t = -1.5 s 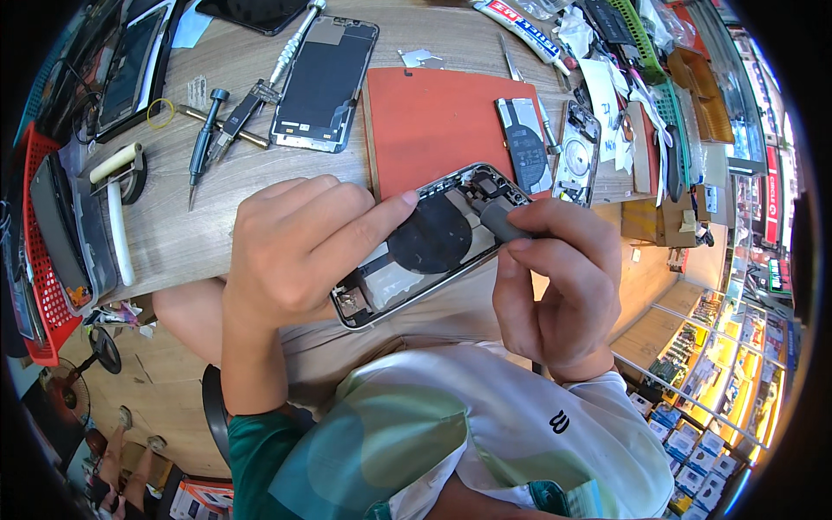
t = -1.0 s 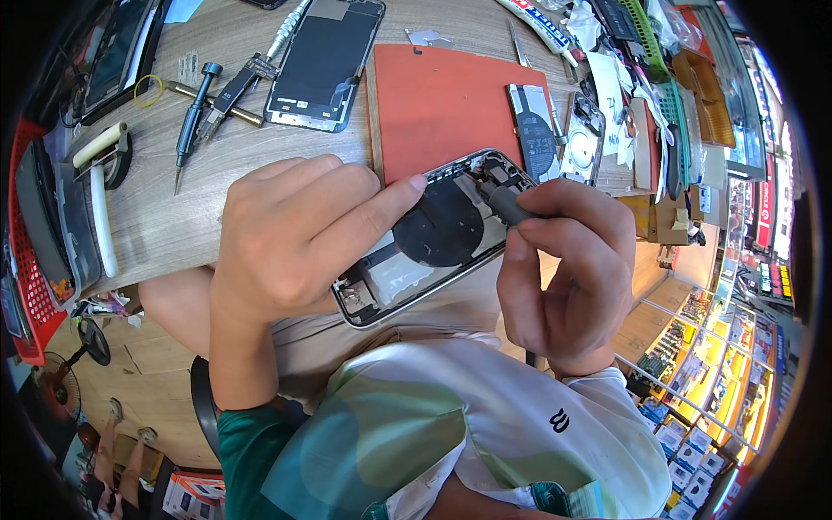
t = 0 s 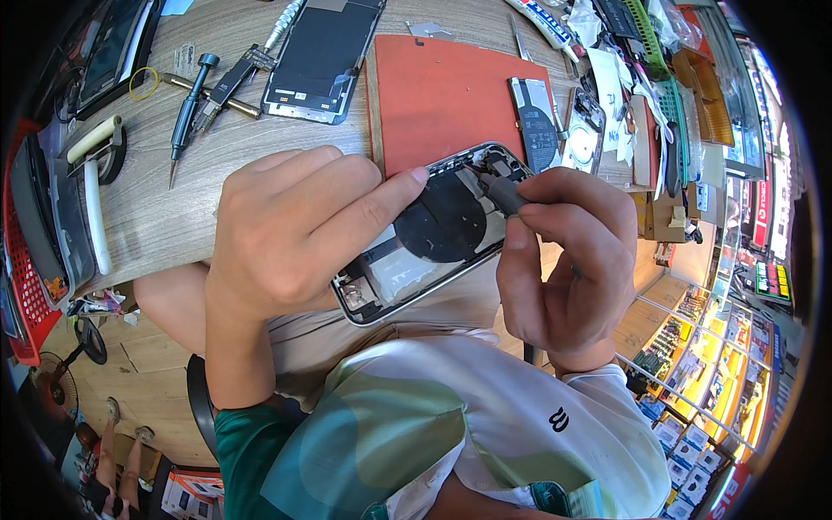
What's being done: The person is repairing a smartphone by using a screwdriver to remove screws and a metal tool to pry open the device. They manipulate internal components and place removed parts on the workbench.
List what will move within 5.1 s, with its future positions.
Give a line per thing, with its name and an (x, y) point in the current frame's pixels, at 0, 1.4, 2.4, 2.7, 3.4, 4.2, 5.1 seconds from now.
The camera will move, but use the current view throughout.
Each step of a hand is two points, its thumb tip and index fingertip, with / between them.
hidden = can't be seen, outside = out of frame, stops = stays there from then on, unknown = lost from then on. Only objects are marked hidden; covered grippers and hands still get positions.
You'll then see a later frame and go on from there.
gray precision screwdriver: hidden (527, 207) (520, 200) (518, 197) (517, 192) (600, 123) (522, 77)

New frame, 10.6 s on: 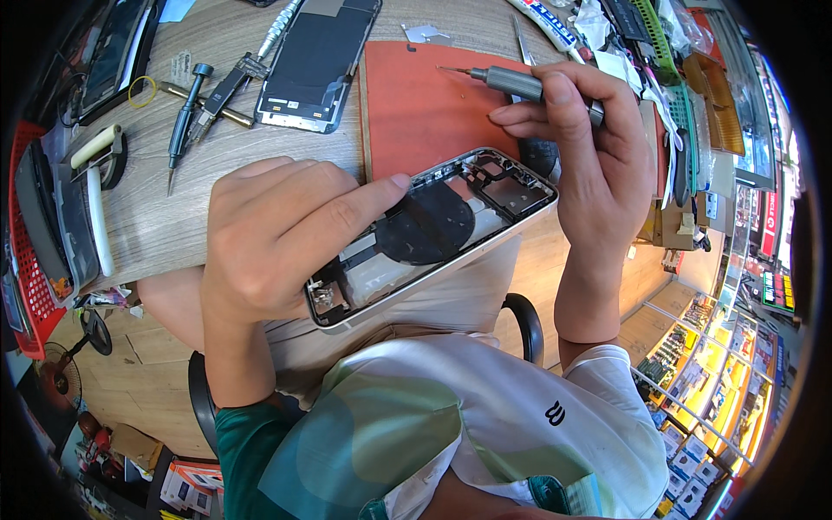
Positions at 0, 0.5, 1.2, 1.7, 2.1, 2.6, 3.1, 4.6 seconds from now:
gray precision screwdriver: (524, 86) hidden hidden (388, 71) (370, 69) (515, 13) (620, 236) (518, 212)
left hand: (361, 248)/(387, 173) (355, 249)/(383, 174) (364, 247)/(391, 181) (370, 249)/(393, 181) (370, 248)/(390, 183) (380, 252)/(392, 178) (371, 250)/(390, 180) (367, 254)/(397, 176)
right hand: (559, 88)/(542, 72) (598, 65)/(579, 34) (455, 65)/(449, 53) (469, 182)/(452, 171) (454, 169)/(438, 158) (547, 65)/(518, 48) (655, 284)/(668, 213) (521, 227)/(564, 181)

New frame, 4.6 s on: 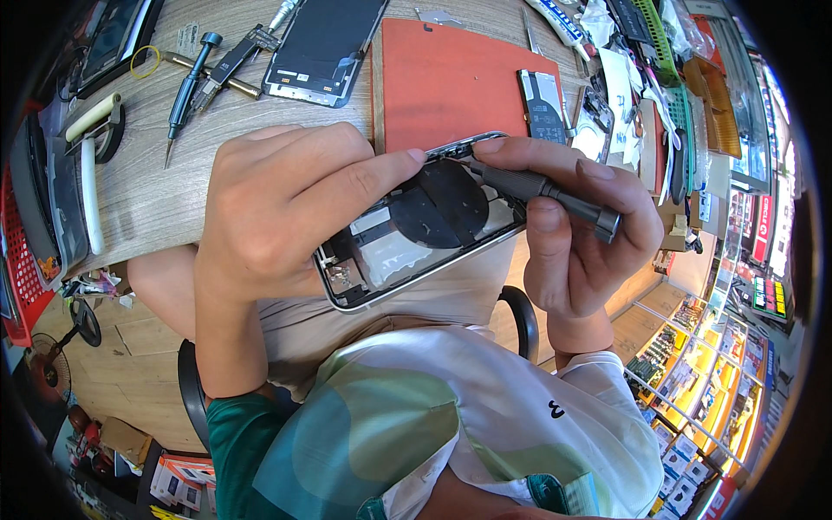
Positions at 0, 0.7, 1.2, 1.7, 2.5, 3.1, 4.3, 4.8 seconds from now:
open smartphone housing: (429, 220) (429, 219) (428, 217) (429, 216) (429, 211) (433, 212) (440, 207) (438, 204)
gray precision screwdriver: (536, 190) (535, 188) (534, 184) (533, 184) (515, 196) (506, 187) (508, 179) (485, 171)
left hand: (375, 232)/(409, 152) (372, 229)/(404, 151) (373, 232)/(406, 151) (373, 231)/(404, 149) (376, 230)/(407, 152) (374, 224)/(401, 156) (390, 233)/(402, 153) (394, 233)/(400, 152)
right hand: (537, 205)/(582, 159) (534, 202)/(579, 157) (532, 200)/(576, 154) (530, 200)/(576, 154) (501, 217)/(526, 190) (528, 191)/(529, 153) (517, 166)/(503, 114) (521, 179)/(502, 130)

